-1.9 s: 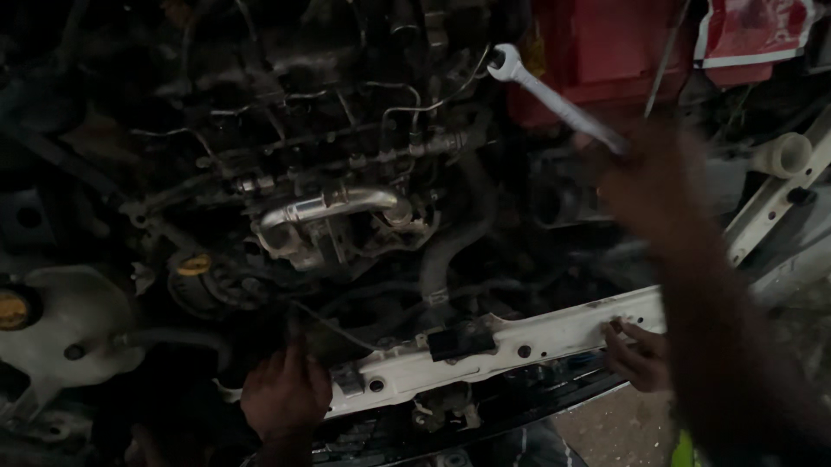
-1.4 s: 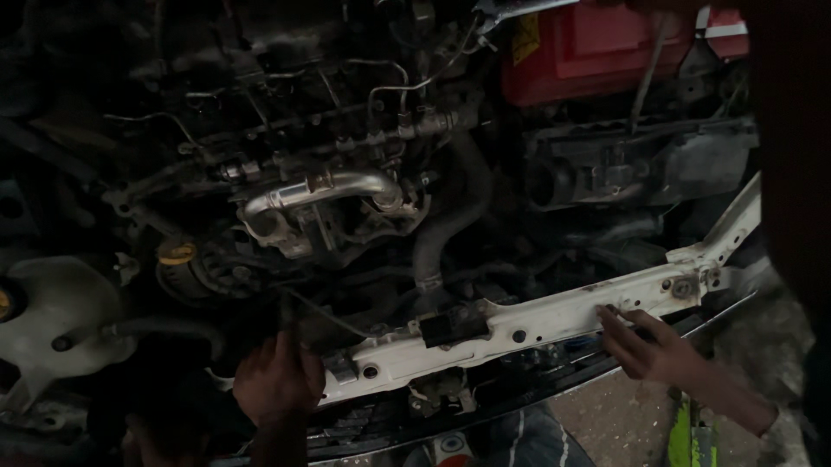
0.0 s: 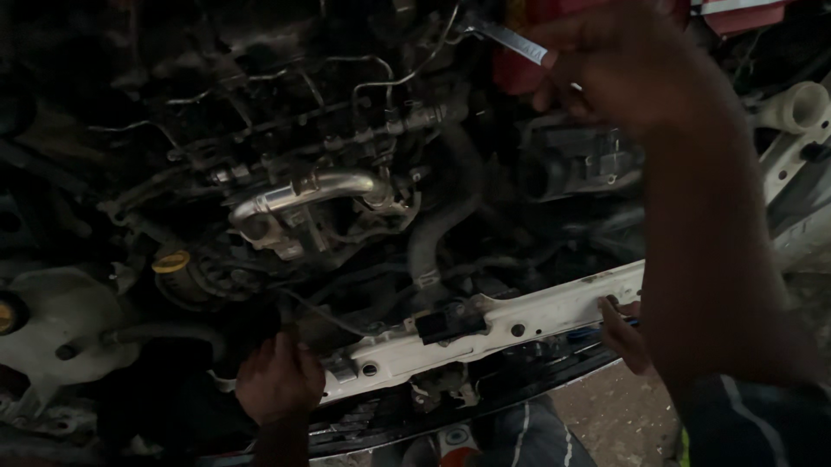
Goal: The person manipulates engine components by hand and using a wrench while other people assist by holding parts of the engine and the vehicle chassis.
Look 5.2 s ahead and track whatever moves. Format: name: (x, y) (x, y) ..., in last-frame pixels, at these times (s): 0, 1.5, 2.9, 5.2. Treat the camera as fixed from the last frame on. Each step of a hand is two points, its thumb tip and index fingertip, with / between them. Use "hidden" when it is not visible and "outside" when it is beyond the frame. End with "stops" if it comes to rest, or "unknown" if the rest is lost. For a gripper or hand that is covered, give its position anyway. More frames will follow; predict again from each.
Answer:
silver combination wrench: (535, 53) (497, 95) (541, 31) (529, 59)
left hand: (303, 345)/(292, 342) (306, 349)/(290, 320) (157, 154)/(163, 153) (141, 174)/(148, 175)
right hand: (551, 70)/(532, 52) (509, 92)/(491, 63) (561, 49)/(557, 46) (548, 75)/(548, 52)

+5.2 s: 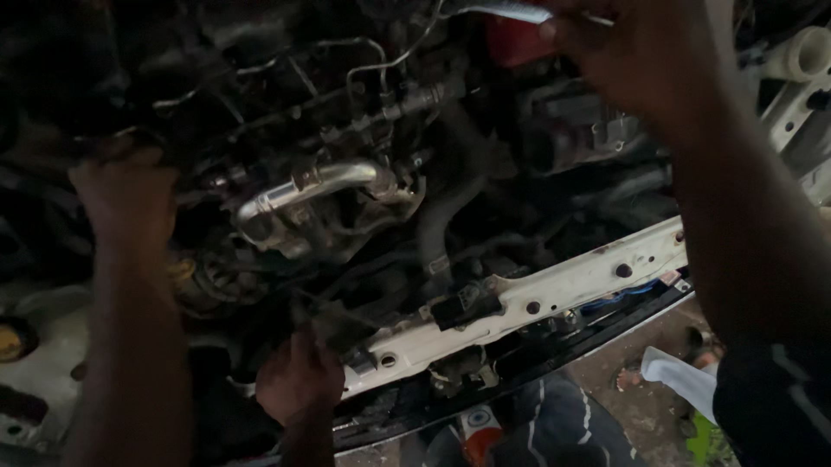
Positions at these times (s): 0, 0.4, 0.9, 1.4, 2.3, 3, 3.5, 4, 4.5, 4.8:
silver combination wrench: (535, 14) (541, 5) (501, 63) (478, 127) (511, 214) (507, 238) (508, 237) (508, 239) (522, 158) outside
left hand: (150, 182)/(158, 182) (156, 186)/(163, 182) (149, 174)/(155, 177) (149, 175)/(152, 190) (373, 135)/(363, 102) (399, 38)/(398, 24) (396, 27)/(403, 10) (406, 33)/(405, 2) (427, 269)/(420, 253) (444, 293)/(421, 281)
right hand: (557, 30)/(556, 4) (556, 17)/outside (510, 76)/(503, 72) (492, 164)/(481, 140) (528, 243)/(531, 233) (524, 252)/(525, 236) (522, 251)/(524, 234) (520, 250)/(521, 232) (544, 180)/(543, 160) (564, 22)/outside

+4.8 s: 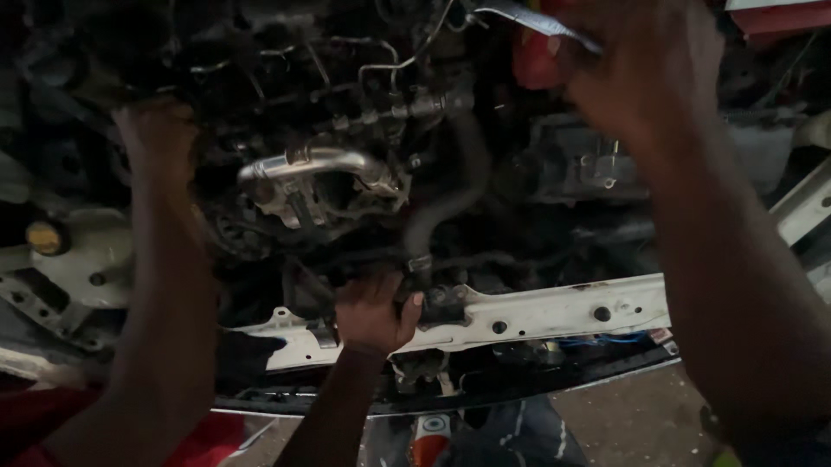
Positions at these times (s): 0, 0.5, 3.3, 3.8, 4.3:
silver combination wrench: (540, 23) outside hidden hidden (551, 8)
right hand: (558, 47)/(566, 25) outside unknown

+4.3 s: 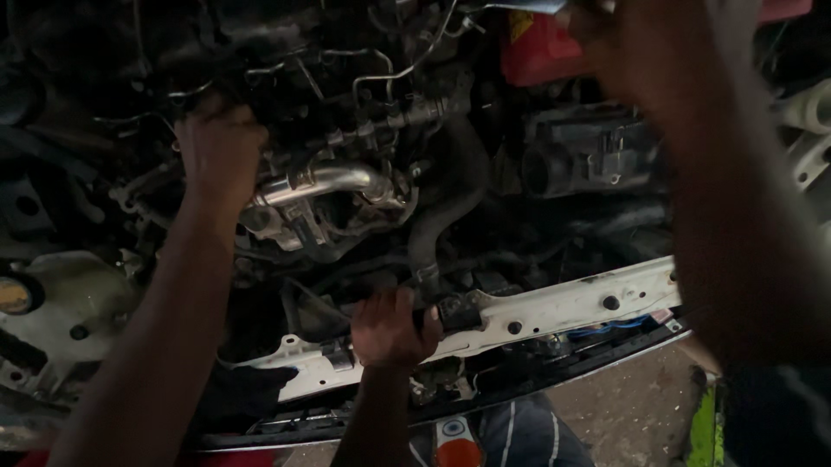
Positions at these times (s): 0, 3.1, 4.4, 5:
silver combination wrench: (545, 5) (497, 3) (446, 172) (430, 164)
right hand: (572, 22)/(581, 5) outside (454, 177)/(478, 168) (434, 168)/(457, 157)

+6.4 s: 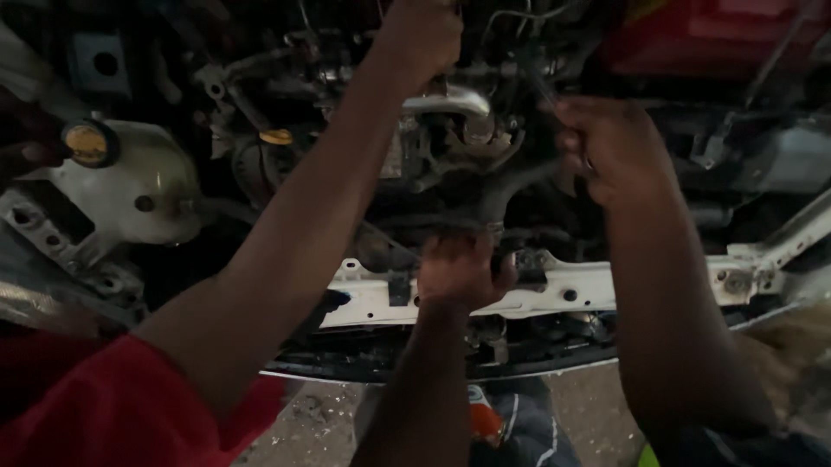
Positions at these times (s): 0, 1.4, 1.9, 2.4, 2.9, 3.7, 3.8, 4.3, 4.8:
silver combination wrench: (553, 104) (543, 110) (530, 107) (554, 111) (559, 96) (506, 109) (506, 116) (486, 107) (550, 124)
left hand: (504, 258)/(482, 228) (534, 268)/(493, 264) (528, 268)/(496, 267) (526, 262)/(488, 250) (525, 262)/(486, 256) (526, 265)/(487, 260) (527, 265)/(489, 258) (529, 259)/(491, 249) (521, 272)/(487, 252)
right hand: (567, 102)/(550, 104) (548, 117)/(561, 142) (535, 116)/(538, 142) (571, 123)/(552, 150) (581, 106)/(561, 110) (511, 89)/(492, 107) (519, 97)/(503, 121) (506, 94)/(479, 118) (563, 139)/(542, 150)

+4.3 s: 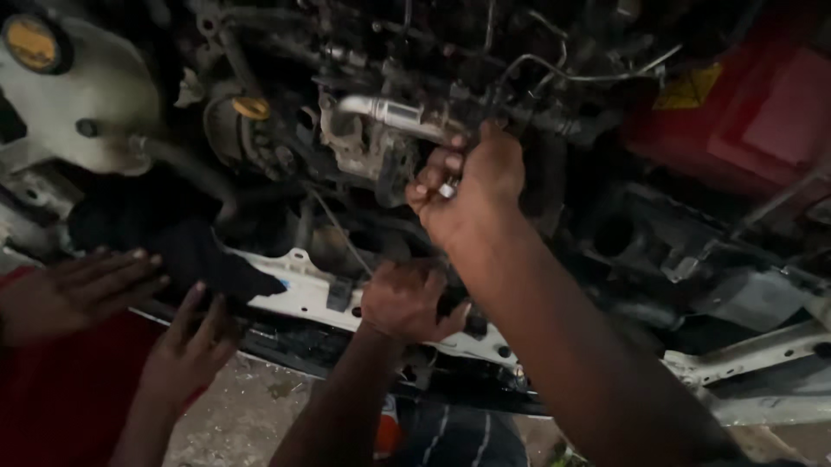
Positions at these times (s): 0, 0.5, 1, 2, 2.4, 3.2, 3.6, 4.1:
silver combination wrench: (473, 140) (531, 178) (559, 145) (517, 162) (509, 148) (480, 140) (490, 173) (526, 168)
left hand: (469, 301)/(437, 278) (458, 310)/(432, 279) (463, 305)/(429, 281) (463, 307)/(432, 284) (466, 312)/(436, 284) (466, 302)/(433, 284) (450, 287)/(429, 258) (456, 302)/(425, 275)
right hand: (499, 133)/(461, 150) (538, 198)/(516, 200) (584, 159)/(569, 162) (528, 162)/(510, 181) (520, 148)/(537, 193) (508, 141)/(482, 163) (509, 178)/(487, 206) (543, 182)/(521, 187)

